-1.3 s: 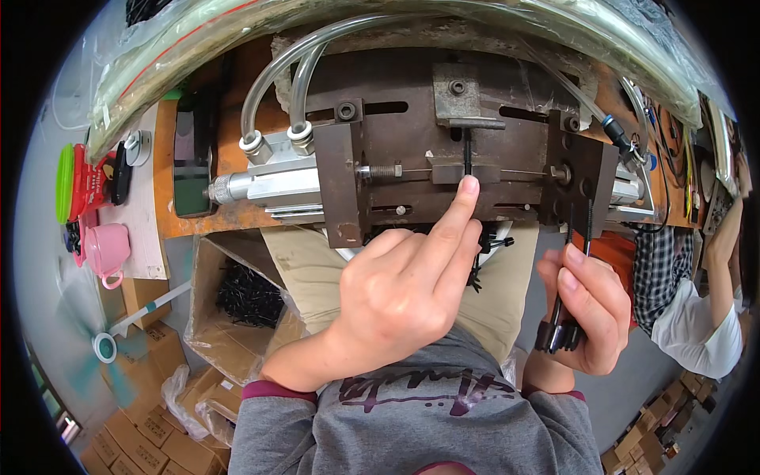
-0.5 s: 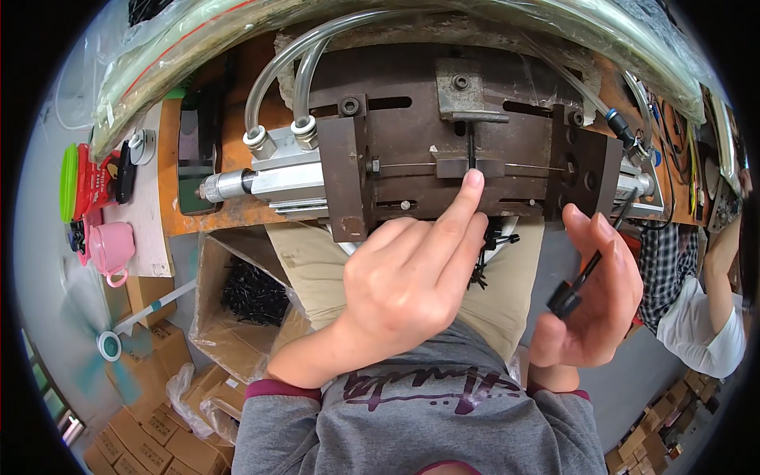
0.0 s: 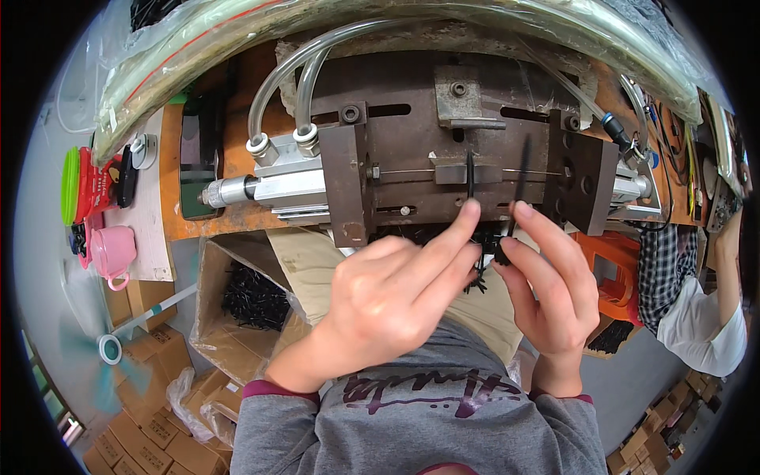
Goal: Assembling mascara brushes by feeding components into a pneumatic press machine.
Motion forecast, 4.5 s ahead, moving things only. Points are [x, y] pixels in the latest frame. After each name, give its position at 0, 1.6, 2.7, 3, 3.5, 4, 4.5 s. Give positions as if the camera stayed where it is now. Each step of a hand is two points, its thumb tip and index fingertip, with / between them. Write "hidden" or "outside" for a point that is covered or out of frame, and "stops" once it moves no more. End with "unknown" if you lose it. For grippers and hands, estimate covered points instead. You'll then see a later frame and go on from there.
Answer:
bunch of black mascara wands: hidden outside outside outside hidden hidden [604, 81]
left hand: [457, 274]/[463, 250] [453, 319]/[478, 268] [452, 312]/[470, 285] [448, 312]/[466, 284] [449, 309]/[478, 282] [448, 314]/[483, 286] [482, 276]/[466, 191]

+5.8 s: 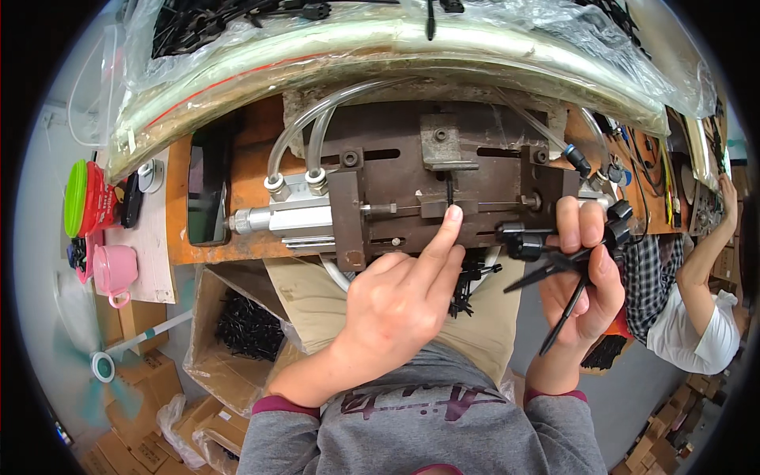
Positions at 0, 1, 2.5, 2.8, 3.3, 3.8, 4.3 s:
bunch of black mascara wands: [568, 252] [584, 242] [564, 289] [576, 288] [579, 296] [575, 299] [570, 303]
black mascara wand: [450, 196] [448, 228] hidden hidden hidden hidden hidden
black mascara wand: hidden hidden hidden hidden [452, 315] [451, 335] [443, 337]
left hand: [441, 278]/[447, 255] [456, 320]/[447, 287] [446, 280]/[455, 266] [444, 292]/[435, 288] [449, 317]/[451, 315] [443, 351]/[453, 346] [434, 350]/[448, 352]
right hand: [600, 254]/[584, 236] [603, 242]/[595, 227] [530, 263]/[562, 273] [542, 259]/[570, 274] [552, 274]/[582, 282] [551, 279]/[577, 286] [548, 280]/[571, 289]

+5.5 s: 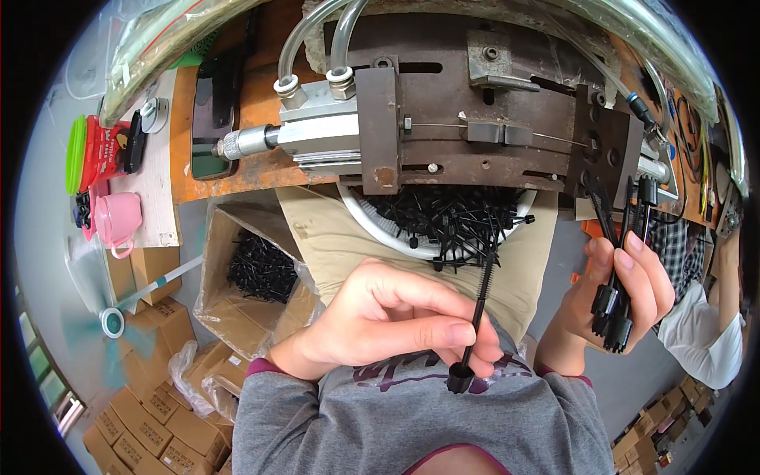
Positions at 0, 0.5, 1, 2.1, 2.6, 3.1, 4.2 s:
bunch of black mascara wands: [619, 267] [617, 264] [616, 247] [574, 237] [637, 232] [620, 185] [653, 237]
black mascara wand: hidden hidden hidden [540, 226] [498, 125] hidden hidden
right hand: [601, 241]/[621, 254] [583, 236]/[617, 253] [599, 231]/[623, 238] [539, 218]/[573, 214] [589, 220]/[631, 232] [616, 210]/[628, 196] [638, 263]/[654, 250]

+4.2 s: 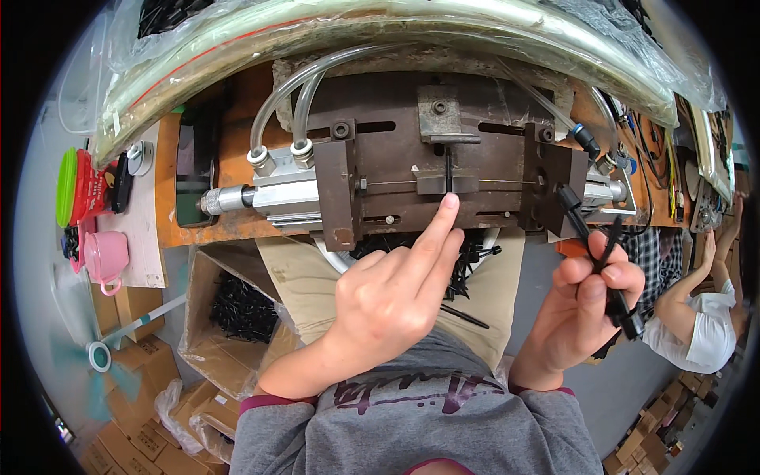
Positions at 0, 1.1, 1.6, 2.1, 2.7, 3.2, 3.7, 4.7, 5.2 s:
bunch of black mascara wands: [600, 259] [597, 233] [609, 259] [544, 249] [499, 269] hidden hidden hidden hidden
black mascara wand: hidden [472, 299] [447, 173] [450, 204] hidden hidden hidden hidden hidden
black mascara wand: hidden hidden hidden hidden [481, 266] [456, 169] [452, 166] hidden hidden
black mascara wand: hidden hidden hidden hidden hidden [603, 286] [531, 222] [471, 189] hidden
black mascara wand: [458, 315] [458, 315] [458, 315] [458, 315] [458, 315] [458, 315] [458, 315] [448, 299] [444, 293]
black mascara wand: hidden [357, 367] hidden hidden [378, 364] hidden hidden hidden [387, 324]
left hand: [437, 257]/[442, 235] [451, 344]/[461, 305] [435, 257]/[442, 234] [497, 296]/[502, 267] [461, 309]/[469, 262] [437, 253]/[445, 232] [438, 251]/[445, 232] [406, 292]/[407, 266] [422, 315]/[428, 284]
right hand: [586, 285]/[603, 271] [616, 247]/[606, 218] [619, 273]/[620, 233] [536, 250]/[530, 212] [463, 229]/[465, 158] [578, 365]/[602, 200] [494, 270]/[520, 245] [463, 293]/[458, 282] [447, 296]/[444, 291]

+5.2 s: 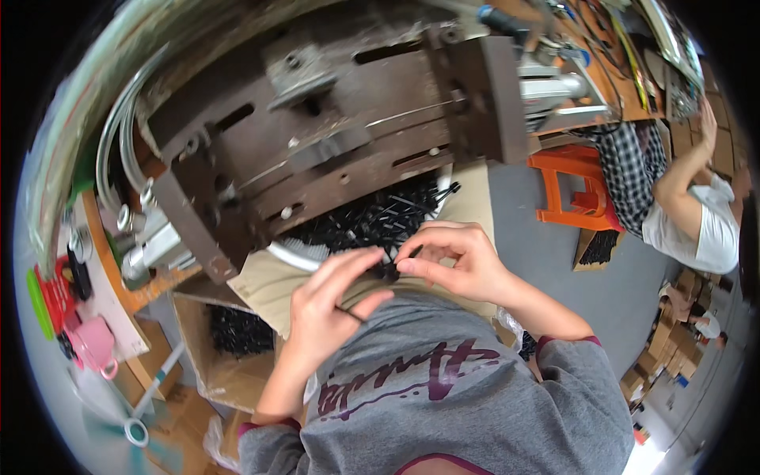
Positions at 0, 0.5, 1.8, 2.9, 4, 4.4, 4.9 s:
black mascara wand: [401, 261] hidden [360, 252] hidden hidden hidden hidden
black mascara wand: [349, 313] [326, 381] [322, 338] [335, 268] [333, 277] [328, 306] [321, 352]
black mascara wand: hidden hidden hidden hidden [389, 269] [377, 268] [390, 286]
left hand: [386, 292]/[379, 257] [379, 323]/[384, 300] [361, 301]/[356, 282] [344, 247]/[339, 227] [343, 255]/[337, 232] [346, 284]/[341, 247] [374, 334]/[372, 301]
right hand: [406, 263]/[401, 258] [419, 233]/[396, 235] [451, 204]/[443, 200] [417, 271]/[421, 266] [387, 268]/[394, 264] [414, 267]/[413, 261] [421, 265]/[418, 241]

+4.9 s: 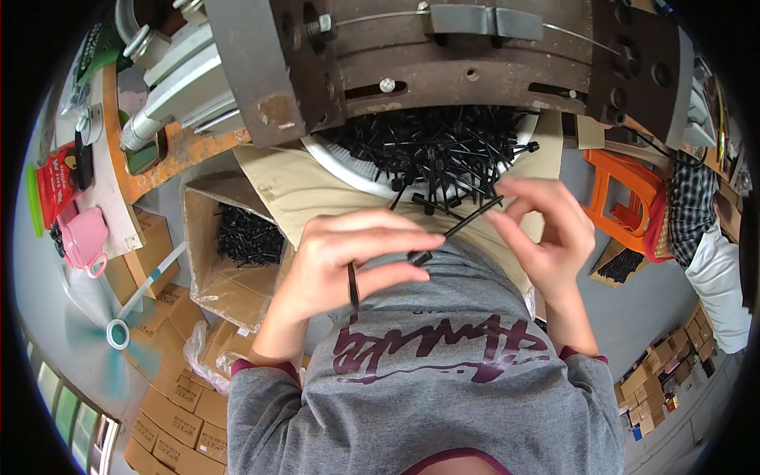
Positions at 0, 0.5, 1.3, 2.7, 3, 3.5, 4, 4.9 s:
black mascara wand: [353, 285] [387, 342] [396, 368] [400, 368] [399, 366] hidden hidden hidden
black mascara wand: [457, 227] [479, 244] [518, 245] [520, 247] [518, 240] [512, 143] [478, 16] hidden
black mascara wand: hidden hidden hidden hidden hidden hidden [518, 223] [487, 200]
left hand: [422, 278]/[434, 239] [453, 304]/[464, 274] [460, 316]/[475, 298] [466, 317]/[482, 295] [461, 310]/[475, 291] [482, 247]/[489, 215] [475, 141]/[481, 104] [486, 227]/[492, 240]
right hand: [496, 213]/[504, 185] [512, 191]/[491, 189] [568, 194]/[525, 204] [568, 210]/[521, 211] [551, 211]/[517, 207] [545, 195]/[515, 174] [535, 199]/[522, 186] [549, 209]/[537, 184]

